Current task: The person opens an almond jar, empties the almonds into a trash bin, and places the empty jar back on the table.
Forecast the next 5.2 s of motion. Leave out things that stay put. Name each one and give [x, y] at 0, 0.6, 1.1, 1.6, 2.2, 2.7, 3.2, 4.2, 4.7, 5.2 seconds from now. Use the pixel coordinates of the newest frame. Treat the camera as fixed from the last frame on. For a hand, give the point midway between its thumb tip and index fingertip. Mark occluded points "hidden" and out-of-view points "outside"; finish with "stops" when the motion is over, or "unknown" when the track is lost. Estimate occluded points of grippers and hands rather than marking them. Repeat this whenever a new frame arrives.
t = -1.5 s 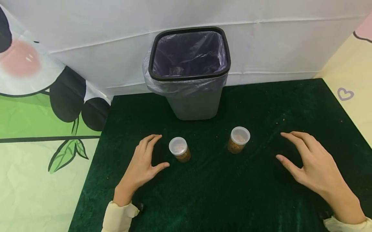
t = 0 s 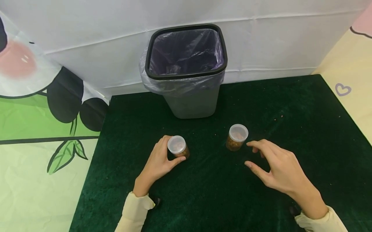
clear plastic almond jar: [179, 149] [179, 150] [185, 155] [197, 162] [204, 161] [204, 167] [205, 172] [206, 192] [203, 193] [200, 185]
round translucent jar lid: [177, 144] [177, 145] [188, 151] [205, 159] [215, 158] [216, 163] [218, 168] [221, 185] [220, 188] [216, 179]
left hand: [177, 147] [177, 148] [184, 154] [197, 161] [203, 160] [204, 166] [207, 173] [207, 193] [206, 193] [203, 187]
right hand: [240, 153] [234, 156] [216, 157] [205, 158] [205, 156] [204, 161] [206, 168] [208, 186] [205, 189] [207, 185]

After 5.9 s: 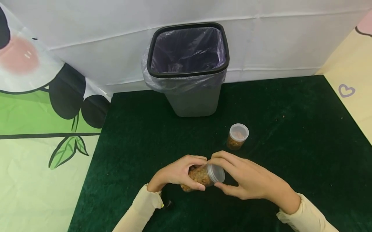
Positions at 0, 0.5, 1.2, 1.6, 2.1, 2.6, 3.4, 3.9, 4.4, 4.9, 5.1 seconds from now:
clear plastic almond jar: [201, 177] [199, 176] [199, 176] [198, 174] [197, 177] [195, 177] [188, 170] [181, 157] [178, 137] [170, 112] [164, 100]
left hand: [204, 179] [202, 178] [202, 178] [201, 177] [200, 178] [198, 179] [190, 172] [183, 160] [180, 139] [171, 115] [166, 103]
right hand: [207, 174] [205, 175] [205, 173] [207, 173] [209, 176] [208, 174] [204, 168] [201, 174] [204, 174] [210, 155] [215, 131]

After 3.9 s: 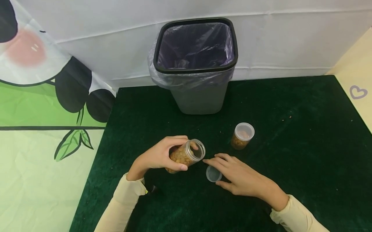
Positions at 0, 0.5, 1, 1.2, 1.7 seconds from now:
clear plastic almond jar: [185, 155] [183, 134] [176, 109] [170, 97] [164, 73]
left hand: [187, 157] [185, 137] [177, 113] [172, 100] [166, 78]
right hand: [205, 172] [208, 173] [215, 154] [221, 130] [233, 77]

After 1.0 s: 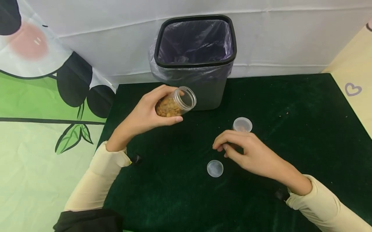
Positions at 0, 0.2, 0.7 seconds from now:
clear plastic almond jar: [176, 103] [171, 91] [165, 67]
left hand: [176, 106] [172, 94] [166, 72]
right hand: [214, 147] [220, 123] [231, 71]

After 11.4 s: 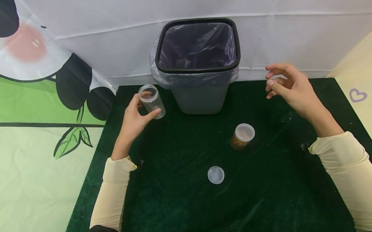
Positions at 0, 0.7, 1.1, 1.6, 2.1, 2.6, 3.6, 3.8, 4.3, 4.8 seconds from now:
clear plastic almond jar: [152, 102] [167, 120] stops
clear plastic almond jar: [242, 138] [242, 138] [242, 138] [242, 138] [242, 138] [242, 138] [242, 138] [241, 137] [232, 134] [226, 134]
round translucent jar lid: [245, 132] [245, 132] [245, 132] [245, 132] [245, 132] [245, 132] [245, 132] [245, 132] [242, 127] [236, 128]
left hand: [150, 101] [164, 120] [166, 123] [155, 121] [140, 114] [140, 117] [158, 121] [178, 128] [218, 134] [221, 132]
right hand: [261, 76] [259, 89] [259, 93] [261, 99] [261, 102] [262, 105] [239, 131] [238, 133] [235, 128] [227, 127]

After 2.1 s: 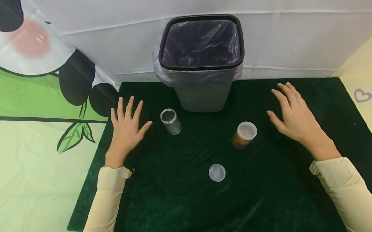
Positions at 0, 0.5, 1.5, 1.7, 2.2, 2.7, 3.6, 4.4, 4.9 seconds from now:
clear plastic almond jar: [244, 136] [244, 136] [244, 136] [244, 135] [235, 133] [228, 132] [220, 135] [216, 124] [214, 123]
round translucent jar lid: [247, 131] [247, 131] [247, 131] [247, 130] [244, 126] [238, 126] [235, 131] [233, 121] [234, 121]
left hand: [142, 112] [142, 114] [160, 119] [180, 125] [220, 133] [224, 131] [217, 136] [213, 125] [213, 124]
right hand: [264, 101] [265, 104] [242, 130] [240, 132] [237, 127] [230, 126] [223, 130] [226, 121] [230, 123]

